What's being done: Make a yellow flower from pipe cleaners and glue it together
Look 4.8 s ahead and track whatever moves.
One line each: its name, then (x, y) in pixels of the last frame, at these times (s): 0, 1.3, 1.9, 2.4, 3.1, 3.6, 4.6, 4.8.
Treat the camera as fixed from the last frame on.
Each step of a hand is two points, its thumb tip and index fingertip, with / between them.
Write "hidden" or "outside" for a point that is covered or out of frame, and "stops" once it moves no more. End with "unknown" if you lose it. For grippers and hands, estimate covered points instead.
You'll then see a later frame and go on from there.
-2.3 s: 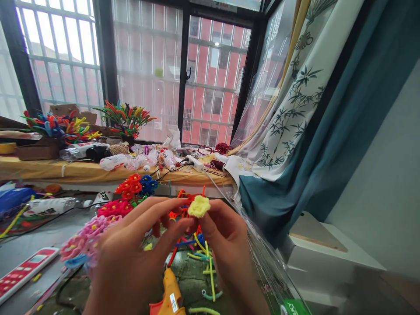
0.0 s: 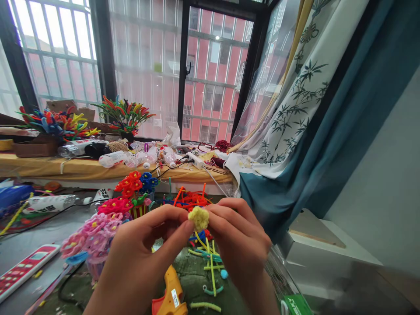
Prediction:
yellow pipe cleaner flower: (199, 219) (206, 213) (205, 222) (203, 218) (192, 207) (199, 218) stops
left hand: (194, 222)/(193, 226) (187, 217)/(192, 214) (174, 254)/(189, 236) unknown
right hand: (204, 218)/(190, 213) (200, 221)/(199, 222) (195, 231)/(198, 232) (198, 224)/(193, 228) (191, 218)/(183, 216) (193, 222)/(187, 221) (194, 225)/(184, 227) (197, 223)/(185, 230)

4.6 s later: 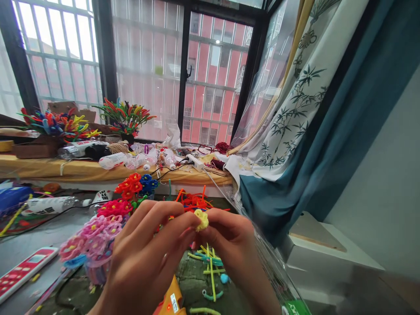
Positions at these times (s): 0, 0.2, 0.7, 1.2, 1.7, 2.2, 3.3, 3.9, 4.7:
yellow pipe cleaner flower: (201, 220) (201, 219) (202, 220) (206, 227) (206, 239) (186, 225) (194, 230) (194, 230) (195, 225)
left hand: (182, 221)/(197, 222) (184, 220)/(199, 222) (187, 221)/(197, 223) (186, 231)/(191, 213) (213, 243)/(214, 228) (185, 221)/(191, 228) (181, 225)/(194, 239) (183, 225)/(197, 238) (186, 222)/(196, 236)
right hand: (194, 229)/(185, 230) (197, 227)/(185, 234) (196, 227)/(184, 235) (203, 228)/(195, 236) (193, 234)/(193, 252) (182, 250)/(195, 208) (193, 235)/(189, 220) (194, 234)/(187, 220) (190, 231)/(191, 213)

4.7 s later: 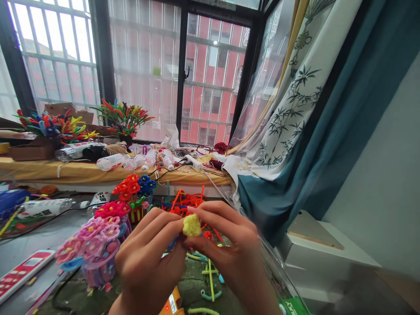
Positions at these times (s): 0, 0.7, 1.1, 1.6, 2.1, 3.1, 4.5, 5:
yellow pipe cleaner flower: (192, 226) (184, 226) (189, 226) (189, 238) (188, 247) (187, 249) (189, 248) (183, 227)
left hand: (183, 223)/(192, 237) (174, 229)/(184, 242) (181, 224)/(190, 238) (191, 231)/(185, 261) (195, 237)/(196, 262) (193, 242)/(196, 264) (196, 240)/(191, 269) (178, 232)/(179, 245)
right hand: (186, 232)/(187, 213) (187, 231)/(187, 218) (189, 231)/(188, 218) (179, 260)/(185, 225) (181, 257)/(180, 238) (185, 257)/(181, 242) (186, 255)/(182, 238) (175, 238)/(176, 227)

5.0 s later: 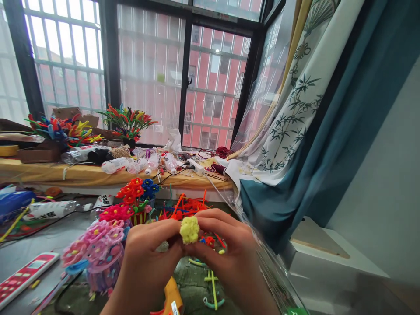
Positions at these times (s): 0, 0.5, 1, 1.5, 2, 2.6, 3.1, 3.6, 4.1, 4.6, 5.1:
yellow pipe cleaner flower: (190, 230) (199, 224) (197, 229) (202, 234) (209, 240) (204, 239) (202, 243) (200, 225) (201, 218) (195, 219) (199, 220)
left hand: (184, 235)/(185, 248) (188, 230)/(190, 217) (182, 244)/(196, 238) (192, 233)/(202, 239) (203, 241)/(206, 244) (216, 245)/(210, 233) (214, 242)/(208, 241) (210, 231)/(207, 227) (203, 223)/(212, 234) (193, 220)/(196, 238) (198, 222)/(202, 240)
right hand: (182, 240)/(183, 230) (198, 229)/(193, 231) (197, 232)/(192, 235) (206, 228)/(193, 238) (220, 228)/(206, 243) (214, 235)/(207, 245) (214, 236)/(206, 249) (202, 227)/(203, 237) (202, 233)/(198, 248) (213, 236)/(200, 227) (215, 230)/(199, 229)

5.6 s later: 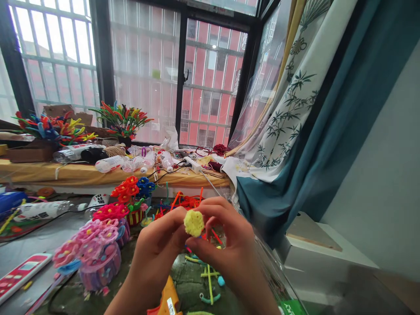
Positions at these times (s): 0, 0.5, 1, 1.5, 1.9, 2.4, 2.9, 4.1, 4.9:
yellow pipe cleaner flower: (194, 223) (198, 231) (199, 229) (200, 230) (193, 230) (191, 230) (192, 222) (187, 215) (187, 216)
left hand: (197, 228)/(204, 230) (200, 238)/(199, 261) (198, 241)/(192, 269) (177, 229)/(179, 224) (183, 227)/(188, 232) (179, 222)/(185, 234) (169, 214)/(170, 225) (190, 221)/(195, 219) (183, 219)/(186, 231)
right hand: (188, 236)/(189, 219) (185, 233)/(191, 246) (185, 237)/(189, 240) (203, 225)/(201, 244) (196, 224)/(192, 243) (196, 224)/(190, 240) (198, 221)/(194, 233) (180, 222)/(185, 234) (190, 217)/(187, 231)

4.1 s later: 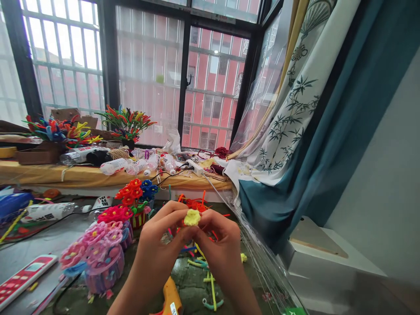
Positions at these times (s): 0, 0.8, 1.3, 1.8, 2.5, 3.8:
yellow pipe cleaner flower: (192, 218) (192, 219) (194, 219) (191, 229) (191, 227) (192, 234)
left hand: (195, 225)/(200, 222) (188, 222)/(191, 234) (189, 224)/(193, 244) (188, 226)/(195, 241) (181, 220)/(188, 221) (188, 225)/(188, 235)
right hand: (185, 225)/(191, 237) (196, 221)/(193, 234) (197, 224)/(197, 234) (184, 233)/(189, 226) (193, 227)/(185, 230) (200, 231)/(182, 228)

